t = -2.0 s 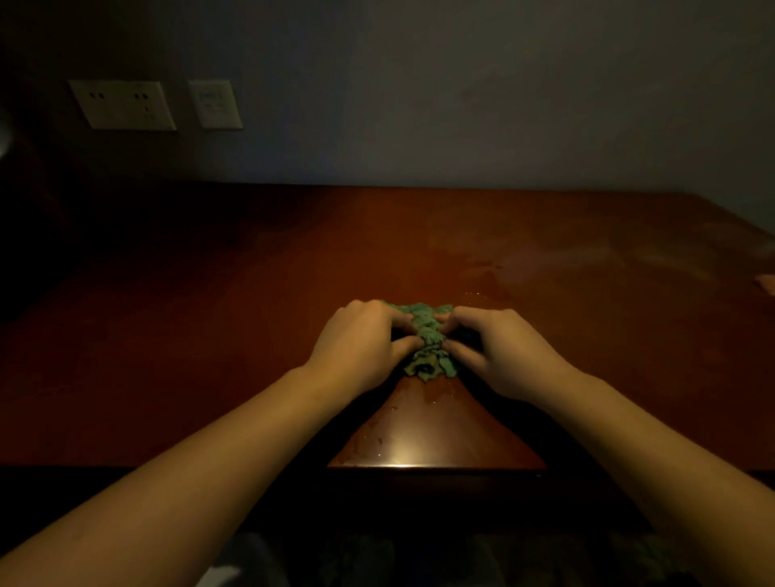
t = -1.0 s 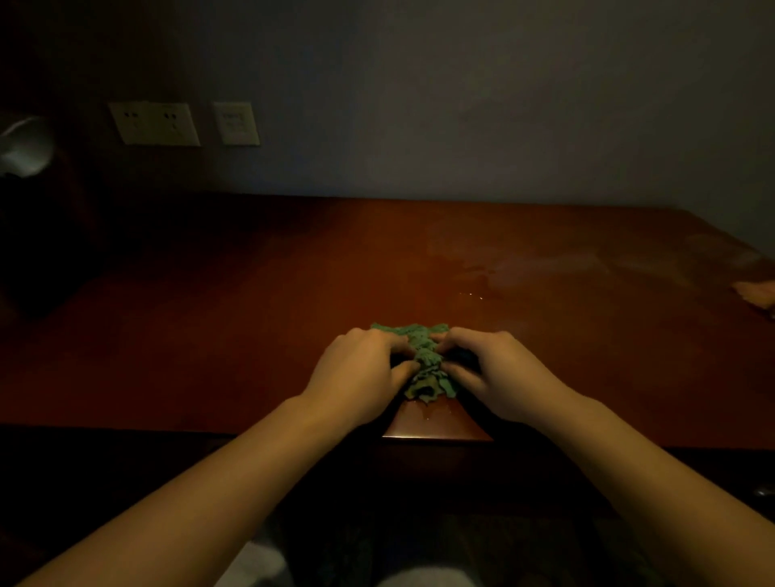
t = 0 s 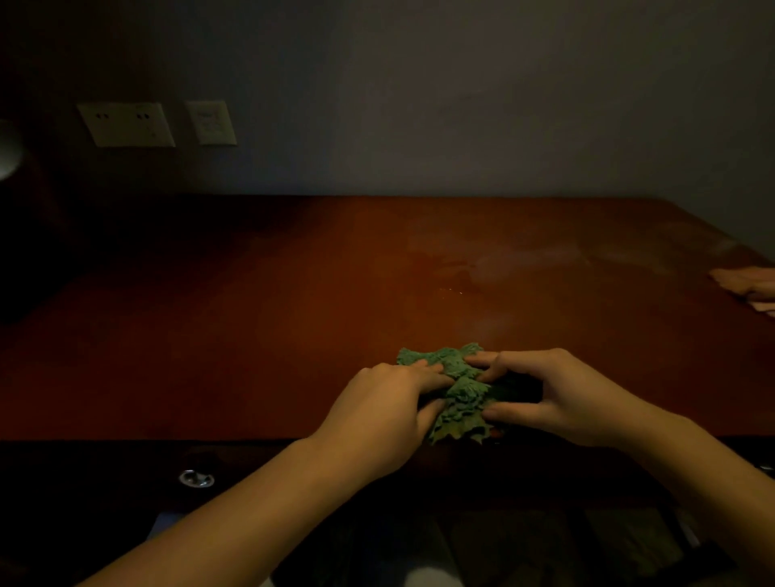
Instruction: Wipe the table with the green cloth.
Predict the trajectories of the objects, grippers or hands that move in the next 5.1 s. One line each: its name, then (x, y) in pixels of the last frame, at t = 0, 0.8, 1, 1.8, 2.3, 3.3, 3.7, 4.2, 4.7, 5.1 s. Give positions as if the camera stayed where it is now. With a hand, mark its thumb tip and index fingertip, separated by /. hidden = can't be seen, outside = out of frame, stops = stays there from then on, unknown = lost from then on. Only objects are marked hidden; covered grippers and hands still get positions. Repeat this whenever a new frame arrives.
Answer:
green cloth: (460, 391) (463, 349) (457, 324) (449, 304) (445, 297) (444, 309) (438, 299) (425, 262) (424, 260) (425, 248)
left hand: (446, 395)/(457, 365) (468, 353)/(453, 343) (455, 325)/(445, 321) (444, 305)/(436, 303) (443, 295)/(435, 290) (437, 311)/(429, 303) (430, 299)/(425, 294) (419, 263)/(413, 257) (419, 259)/(414, 255) (419, 246)/(415, 244)
right hand: (487, 416)/(476, 386) (478, 363)/(477, 350) (465, 333)/(469, 321) (455, 313)/(461, 305) (451, 301)/(455, 292) (454, 315)/(456, 306) (450, 305)/(451, 297) (432, 265)/(436, 259) (430, 264)/(435, 258) (430, 253)/(436, 247)

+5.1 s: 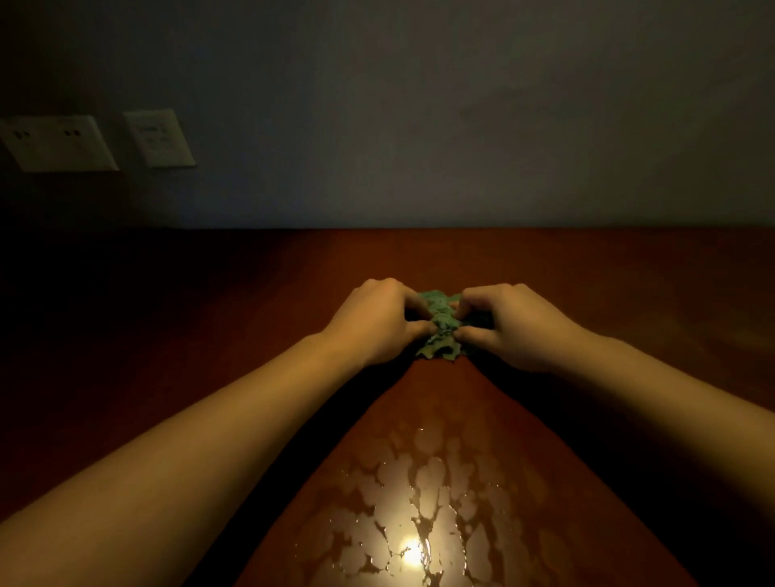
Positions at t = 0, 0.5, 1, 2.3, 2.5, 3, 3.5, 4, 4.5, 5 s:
green cloth: (443, 324) (440, 322) (438, 298) (431, 275) (431, 266) (432, 269) (431, 259) (430, 244) (492, 238) (487, 240)
left hand: (434, 322)/(429, 314) (431, 321)/(427, 311) (433, 296)/(426, 288) (426, 272)/(420, 266) (427, 262)/(422, 258) (426, 266)/(420, 261) (426, 256)/(421, 252) (425, 241)/(420, 242) (488, 237)/(481, 236) (483, 239)/(476, 238)
right hand: (451, 334)/(459, 324) (448, 331)/(453, 322) (444, 304)/(451, 298) (436, 278)/(441, 273) (438, 269)/(442, 263) (437, 273)/(443, 266) (439, 264)/(445, 257) (435, 246)/(441, 239) (498, 242)/(506, 233) (494, 243)/(499, 236)

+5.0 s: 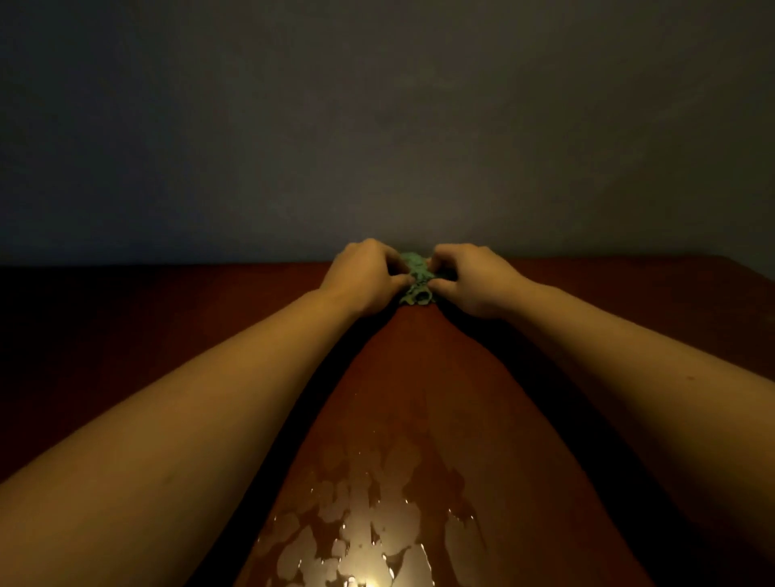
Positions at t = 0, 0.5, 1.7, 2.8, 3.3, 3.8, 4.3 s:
green cloth: (418, 278) (421, 307) (443, 359) (477, 477) (477, 476) (493, 509) (507, 544)
left hand: (412, 278)/(405, 276) (413, 305)/(404, 299) (433, 354)/(422, 341) (462, 471)/(446, 445) (466, 476)/(453, 451) (487, 511)/(467, 484) (499, 540)/(478, 509)
right hand: (425, 282)/(432, 274) (431, 313)/(437, 305) (455, 363)/(460, 357) (495, 490)/(498, 472) (497, 491)/(502, 479) (516, 535)/(507, 484) (535, 574)/(518, 512)

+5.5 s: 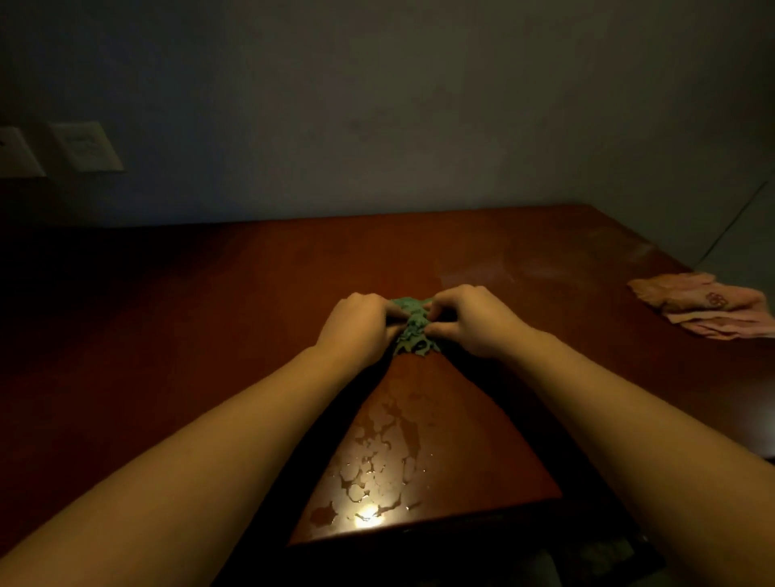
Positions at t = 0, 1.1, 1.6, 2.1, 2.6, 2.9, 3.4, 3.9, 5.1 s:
green cloth: (415, 326) (417, 379) (425, 415) (437, 417) (434, 444) (430, 432) (443, 444) (503, 459) (478, 358)
left hand: (404, 321)/(409, 311) (408, 375)/(409, 361) (416, 416)/(417, 397) (427, 408)/(426, 394) (424, 441)/(424, 421) (425, 429)/(421, 410) (435, 441)/(434, 417) (502, 459)/(500, 427) (472, 357)/(471, 343)
right hand: (423, 332)/(431, 328) (425, 388)/(433, 382) (437, 431)/(445, 422) (445, 429)/(453, 419) (444, 460)/(449, 448) (440, 443)/(442, 429) (455, 455)/(447, 422) (518, 479)/(510, 457) (488, 364)/(495, 359)

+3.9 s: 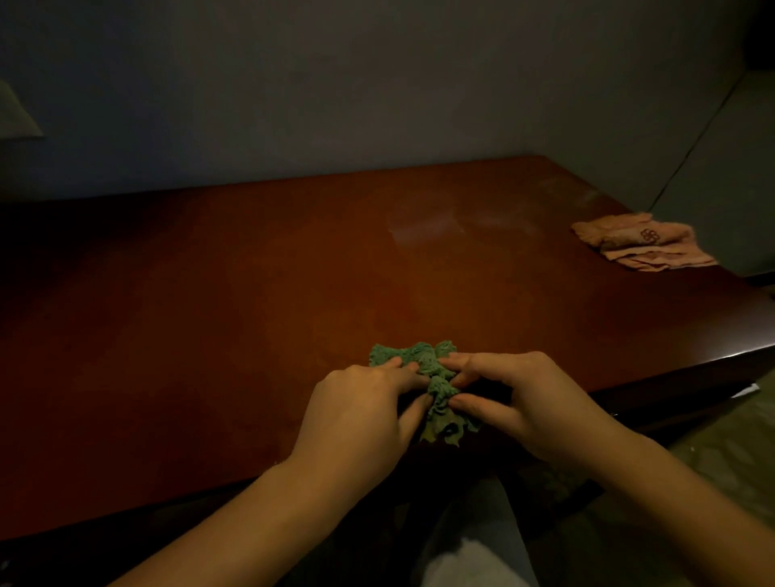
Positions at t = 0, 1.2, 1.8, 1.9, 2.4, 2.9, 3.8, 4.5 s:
green cloth: (438, 387) (421, 301) (424, 311) (424, 314) (415, 298) (406, 271) (396, 244) (391, 253)
left hand: (435, 386)/(437, 360) (415, 301)/(415, 289) (409, 308)/(413, 295) (409, 312)/(413, 298) (402, 293)/(404, 283) (396, 265)/(395, 259) (387, 240)/(387, 235) (379, 248)/(381, 243)
right hand: (451, 403)/(446, 386) (431, 307)/(437, 301) (443, 318)/(440, 311) (445, 320)/(441, 314) (431, 304)/(430, 298) (416, 274)/(419, 270) (404, 246)/(408, 242) (404, 256)/(406, 252)

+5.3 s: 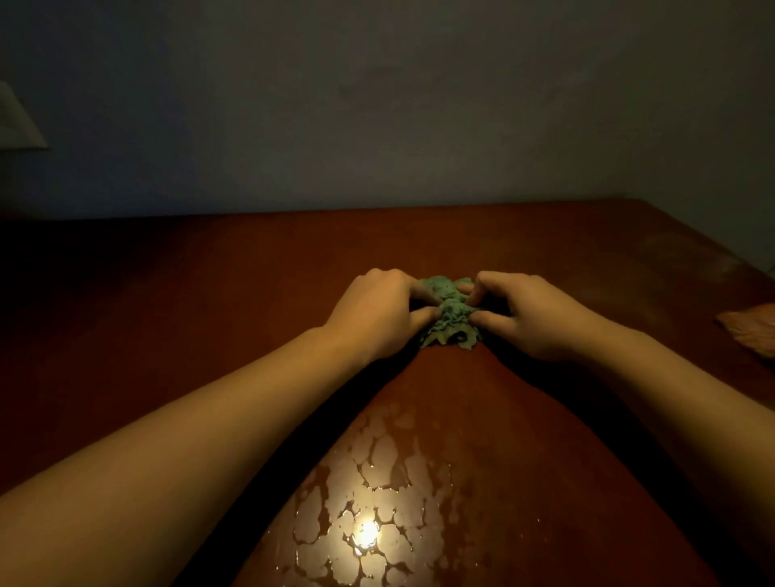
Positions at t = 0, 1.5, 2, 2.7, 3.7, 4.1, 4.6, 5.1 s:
green cloth: (452, 311) (443, 286) (436, 283) (443, 282) (428, 272) (429, 263) (427, 256) (423, 248)
left hand: (443, 307)/(439, 298) (439, 281)/(430, 273) (431, 280)/(424, 276) (434, 274)/(431, 267) (415, 266)/(420, 255) (420, 261)/(421, 249) (416, 251)/(417, 242) (413, 244)/(413, 237)
right hand: (468, 316)/(473, 309) (452, 291)/(462, 287) (444, 287)/(453, 284) (456, 289)/(468, 283) (443, 280)/(451, 274) (440, 270)/(449, 264) (438, 262)/(447, 257) (431, 251)/(442, 246)

